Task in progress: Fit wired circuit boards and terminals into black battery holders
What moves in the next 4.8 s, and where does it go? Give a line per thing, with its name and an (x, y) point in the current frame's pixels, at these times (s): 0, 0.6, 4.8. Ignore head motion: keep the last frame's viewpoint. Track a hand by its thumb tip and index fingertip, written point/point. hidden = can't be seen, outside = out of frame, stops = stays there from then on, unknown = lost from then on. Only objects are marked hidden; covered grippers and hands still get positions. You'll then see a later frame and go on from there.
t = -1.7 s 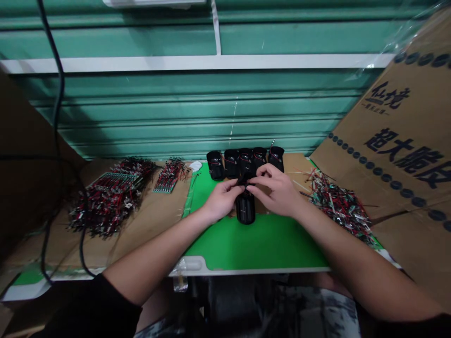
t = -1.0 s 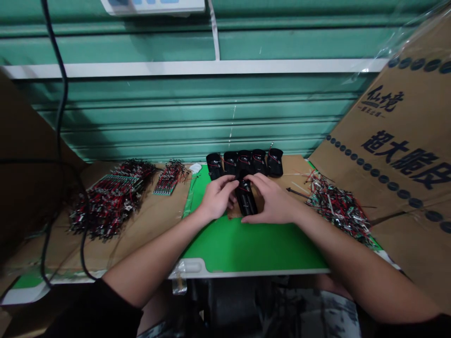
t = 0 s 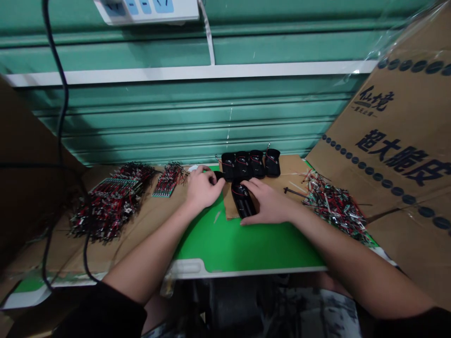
black battery holder with wires: (242, 198) (239, 189) hidden
black battery holder with wires: (216, 177) (203, 196) hidden
left hand: (221, 178)/(216, 186) (250, 203)/(235, 179) (175, 328)/(177, 309)
right hand: (241, 226)/(236, 183) (234, 214)/(239, 179) (241, 212)/(245, 213)

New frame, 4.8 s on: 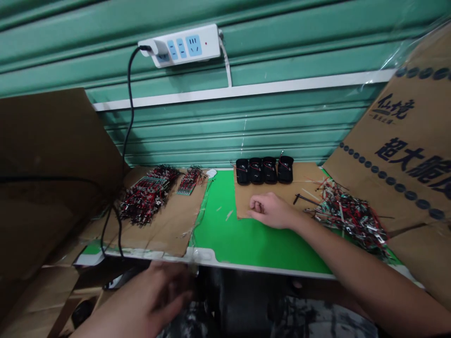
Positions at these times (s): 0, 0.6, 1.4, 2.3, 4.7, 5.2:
black battery holder with wires: (242, 171) (243, 169) (239, 175) (246, 181) hidden hidden
left hand: (191, 292)/(193, 281) (247, 185)/(240, 168) (241, 183)/(227, 170) (253, 187)/(248, 176) unknown
right hand: (251, 212)/(254, 213) (255, 201)/(254, 188) (253, 204)/(251, 196) (256, 204)/(267, 211) (251, 212)/(260, 217) (260, 192)/(259, 175)

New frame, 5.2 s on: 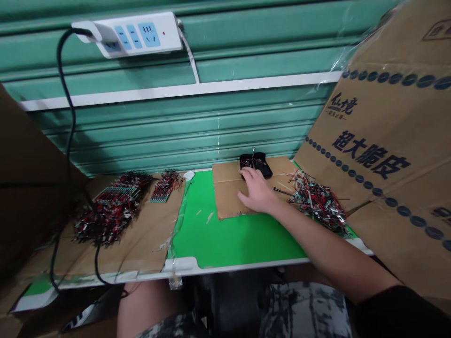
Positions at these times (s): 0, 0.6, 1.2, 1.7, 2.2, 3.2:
black battery holder with wires: (246, 163) (246, 166) (222, 180) (224, 182) stops
black battery holder with wires: (262, 164) (260, 162) (236, 179) (239, 183) (243, 180) (231, 179)
right hand: (239, 191)/(237, 174) (242, 185)/(249, 166) (235, 205)/(230, 185) (234, 203)/(240, 168) (233, 200)/(244, 161) (225, 203)/(235, 165)

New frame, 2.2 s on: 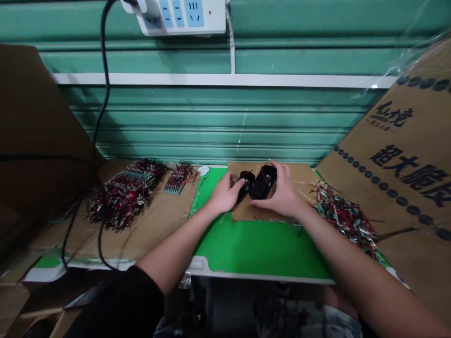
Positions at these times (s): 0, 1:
black battery holder with wires: (264, 182) (250, 179)
left hand: (243, 179)/(239, 179) (245, 194)/(245, 179)
right hand: (250, 202)/(267, 162) (240, 203)/(255, 164)

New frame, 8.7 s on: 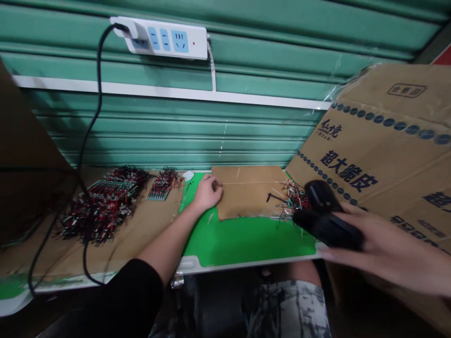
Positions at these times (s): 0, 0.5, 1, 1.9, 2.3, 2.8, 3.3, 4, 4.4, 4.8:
empty black battery holder: (331, 230) (265, 178) (269, 177) (246, 188) (223, 209) (234, 213) stops
empty black battery holder: (322, 199) (268, 167) (267, 173) (267, 178) stops
empty black battery holder: (321, 192) (267, 162) (268, 169) (273, 170) stops
small bundle of wired circuit boards: (163, 184) (163, 184) (158, 188) (179, 176) (210, 169) (222, 167) (236, 173) (236, 175) (235, 171) (221, 165)
left hand: (218, 188)/(221, 186) (216, 187)/(217, 186) (192, 183)/(180, 177) (184, 192)/(181, 182) (218, 178)/(208, 170) (229, 181)/(221, 170) (233, 183)/(232, 176) (233, 183)/(230, 183) (228, 180)/(226, 173) (218, 174)/(217, 168)
right hand: (321, 256)/(311, 239) (262, 186)/(272, 177) (266, 181)/(275, 181) (240, 192)/(240, 193) (222, 225)/(217, 217) (231, 185)/(229, 186) (231, 184)/(229, 184) (233, 187)/(229, 190) (234, 184)/(235, 189) (238, 184)/(236, 187)

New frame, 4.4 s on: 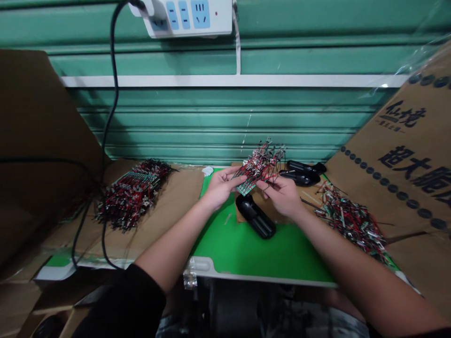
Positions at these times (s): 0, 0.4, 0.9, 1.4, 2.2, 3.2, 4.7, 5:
empty black battery holder: (255, 216) (255, 216) (255, 216) (255, 216) (255, 216) (255, 216) (257, 216) (258, 226)
small bundle of wired circuit boards: (259, 168) (243, 160) (247, 172) (220, 156) hidden (200, 182) stops
single strip of wired circuit boards: hidden (256, 173) (262, 172) (257, 175) (257, 162) (252, 170) (255, 180) (255, 180)
left hand: (249, 178)/(247, 169) (239, 171)/(238, 163) (246, 180)/(245, 170) (217, 165)/(217, 160) unknown
right hand: (257, 183)/(257, 188) (261, 182)/(259, 185) (262, 179)/(259, 185) (264, 175)/(263, 177) (264, 173)/(266, 174) (254, 183)/(258, 184) (283, 192)/(283, 193) (298, 194)/(298, 189)

